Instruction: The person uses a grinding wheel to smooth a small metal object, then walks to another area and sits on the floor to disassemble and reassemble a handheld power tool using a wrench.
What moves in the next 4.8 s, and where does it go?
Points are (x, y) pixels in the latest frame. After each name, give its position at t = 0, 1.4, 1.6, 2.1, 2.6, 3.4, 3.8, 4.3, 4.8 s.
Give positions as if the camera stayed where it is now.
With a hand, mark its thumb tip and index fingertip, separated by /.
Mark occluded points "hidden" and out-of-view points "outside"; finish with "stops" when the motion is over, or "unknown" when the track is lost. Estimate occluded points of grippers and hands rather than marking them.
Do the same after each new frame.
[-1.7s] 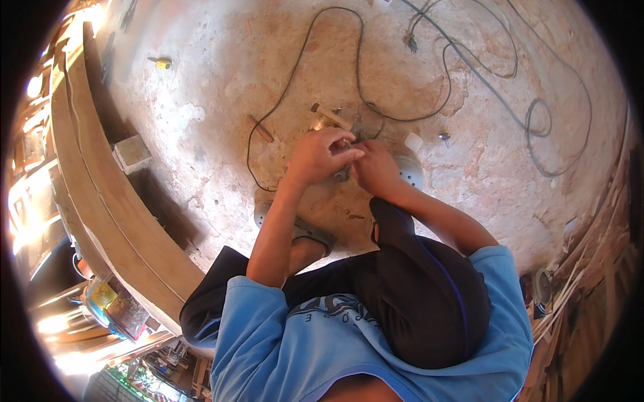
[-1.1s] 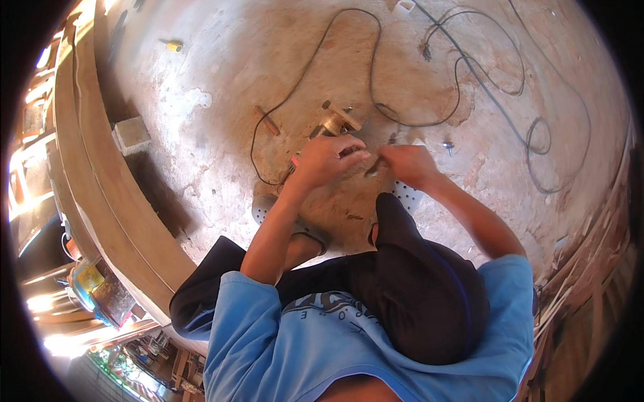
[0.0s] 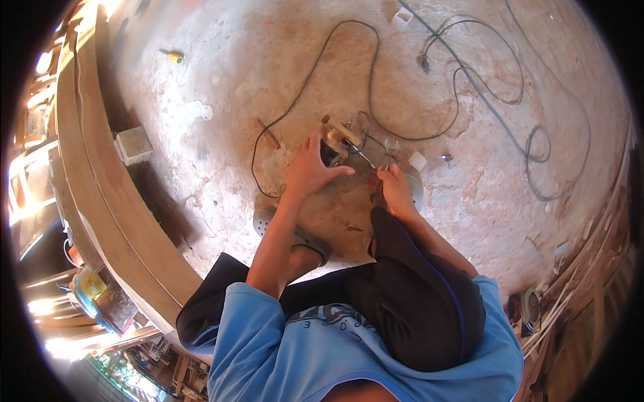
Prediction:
metal trim router with red band: (324, 147) (307, 140) stops
small silver wrench: (363, 157) (336, 141) stops
open-end wrench with black strap tied on: (388, 153) (394, 165) (399, 142) (423, 131) (405, 161) (404, 154) (377, 149) (379, 153) (384, 150)
left hand: (349, 168)/(317, 125) (347, 136)/(303, 100) (347, 135)/(304, 99) (347, 130)/(303, 100) (390, 129)/(393, 134) (344, 178)/(334, 170) (341, 161)/(339, 154) (341, 170)/(341, 167) (352, 206)/(357, 193)
right hand: (379, 171)/(377, 170) (388, 152)/(381, 149) (400, 145)/(387, 147) (426, 134)/(407, 134) (409, 151)/(387, 162) (393, 154)/(383, 155) (378, 157)/(375, 161) (386, 165)/(383, 165) (382, 159)/(376, 161)

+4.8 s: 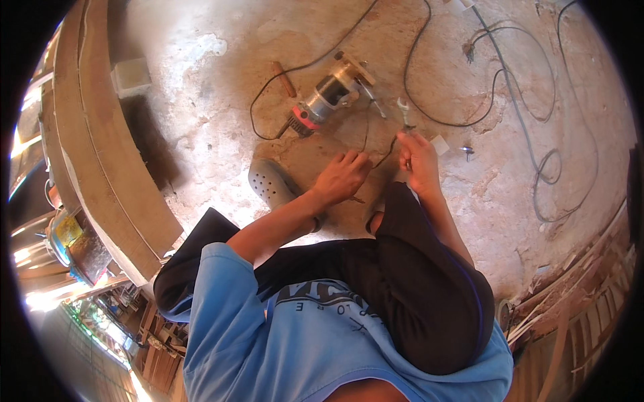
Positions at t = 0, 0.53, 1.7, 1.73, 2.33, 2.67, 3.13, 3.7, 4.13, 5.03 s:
open-end wrench with black strap tied on: (406, 125) (399, 129) (366, 88) (365, 88) (371, 90) (372, 92) (382, 109) (369, 92) (371, 92) (379, 91)
left hand: (360, 175)/(368, 162) (360, 128)/(351, 103) (360, 94)/(327, 67) stops
right hand: (405, 133)/(397, 134) (404, 135)/(394, 140) (369, 98)/(376, 108) (368, 97)/(375, 107) (373, 96)/(374, 97) (377, 98)/(377, 104) (388, 123)/(385, 118) (376, 102)/(376, 98) (377, 99)/(379, 97) (389, 76)/(396, 64)

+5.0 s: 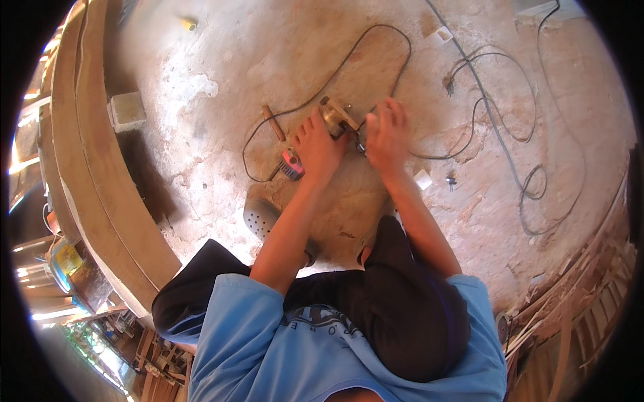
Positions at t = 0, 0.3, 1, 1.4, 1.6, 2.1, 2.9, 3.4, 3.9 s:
open-end wrench with black strap tied on: (363, 133) (363, 135) (362, 137) (362, 138) (362, 139) (364, 143) (348, 126) (361, 136) (353, 129)
right hand: (371, 118)/(378, 105) (367, 118)/(374, 110) (369, 125)/(371, 116) (371, 124)/(375, 115) (370, 145)/(372, 135) (376, 156)/(376, 148) (358, 140)/(358, 142) (370, 149)/(371, 143) (367, 147)/(366, 143)

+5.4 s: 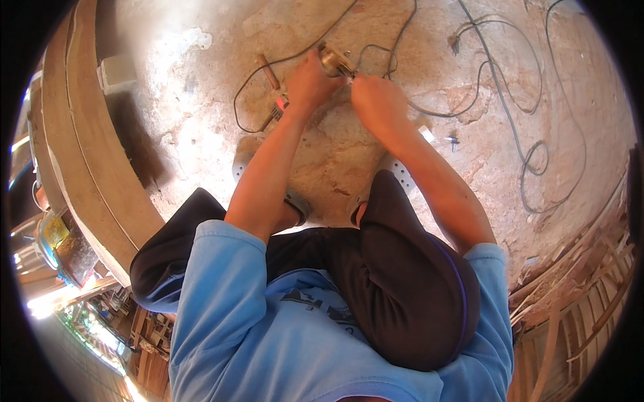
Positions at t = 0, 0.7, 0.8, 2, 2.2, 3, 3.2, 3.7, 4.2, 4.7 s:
open-end wrench with black strap tied on: (350, 75) (358, 81) (358, 82) (366, 94) (355, 83) (371, 71) (367, 67) (364, 62) (363, 59) (360, 64)
left hand: (345, 81)/(317, 59) (345, 81)/(316, 59) (347, 80)/(314, 55) (346, 81)/(312, 53) (345, 81)/(311, 52) (340, 25)/(337, 56) (339, 27)/(336, 56) (327, 22)/(337, 50) stops
right hand: (363, 92)/(363, 93) (372, 98)/(373, 94) (372, 97)/(373, 93) (376, 109)/(378, 104) (369, 102)/(371, 99) (381, 88)/(382, 82) (378, 85)/(378, 79) (373, 77)/(373, 72) (367, 78)/(367, 73) (368, 76)/(367, 74)

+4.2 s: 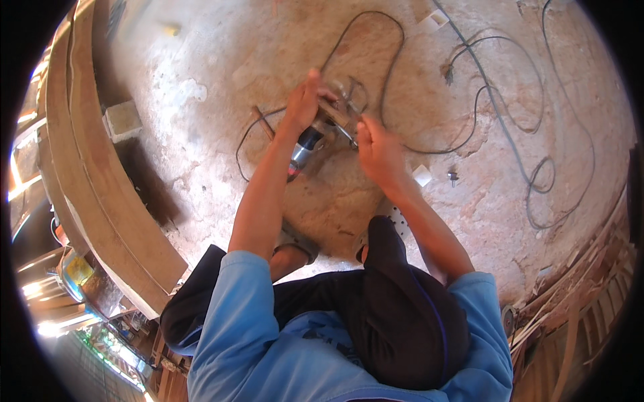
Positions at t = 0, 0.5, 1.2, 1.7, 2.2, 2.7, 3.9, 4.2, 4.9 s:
open-end wrench with black strap tied on: (352, 107) (350, 112) (348, 114) (353, 104) (364, 95) (346, 114) (355, 107) (368, 96) (356, 114)

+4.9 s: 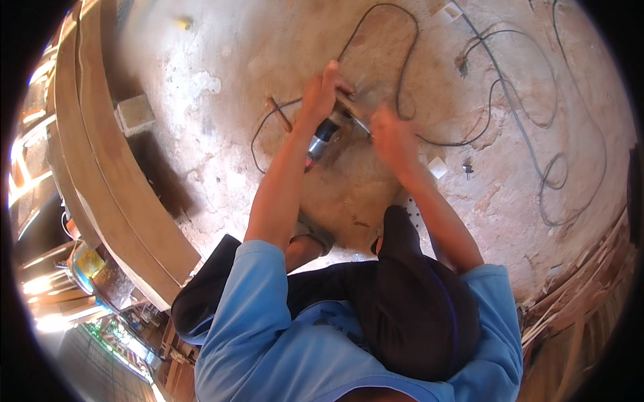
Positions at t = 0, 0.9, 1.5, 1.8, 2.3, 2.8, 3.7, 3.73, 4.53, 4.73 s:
metal trim router with red band: (325, 132) (318, 133) (319, 134) (319, 134) (317, 133) (319, 133) (325, 128) (326, 128) (330, 119) (330, 120)
open-end wrench with black strap tied on: (372, 105) (396, 103) (389, 108) (386, 110) (385, 109) (383, 109) (401, 135) (401, 135) hidden hidden
left hand: (332, 63)/(344, 90) (351, 97)/(349, 98) (350, 96)/(346, 98) (351, 95)/(341, 94) (348, 99)/(349, 100) (354, 96)/(340, 93) (367, 82)/(354, 82) (367, 83)/(354, 82) (371, 79)/(361, 79) (364, 62)/(357, 58)
right hand: (378, 112)/(374, 109) (402, 123)/(396, 120) (394, 126)/(394, 126) (391, 127)/(390, 127) (391, 125)/(391, 126) (389, 127)/(391, 127) (384, 78)/(377, 75) (382, 77)/(375, 74) (377, 86)/(373, 91) (366, 82)/(363, 85)

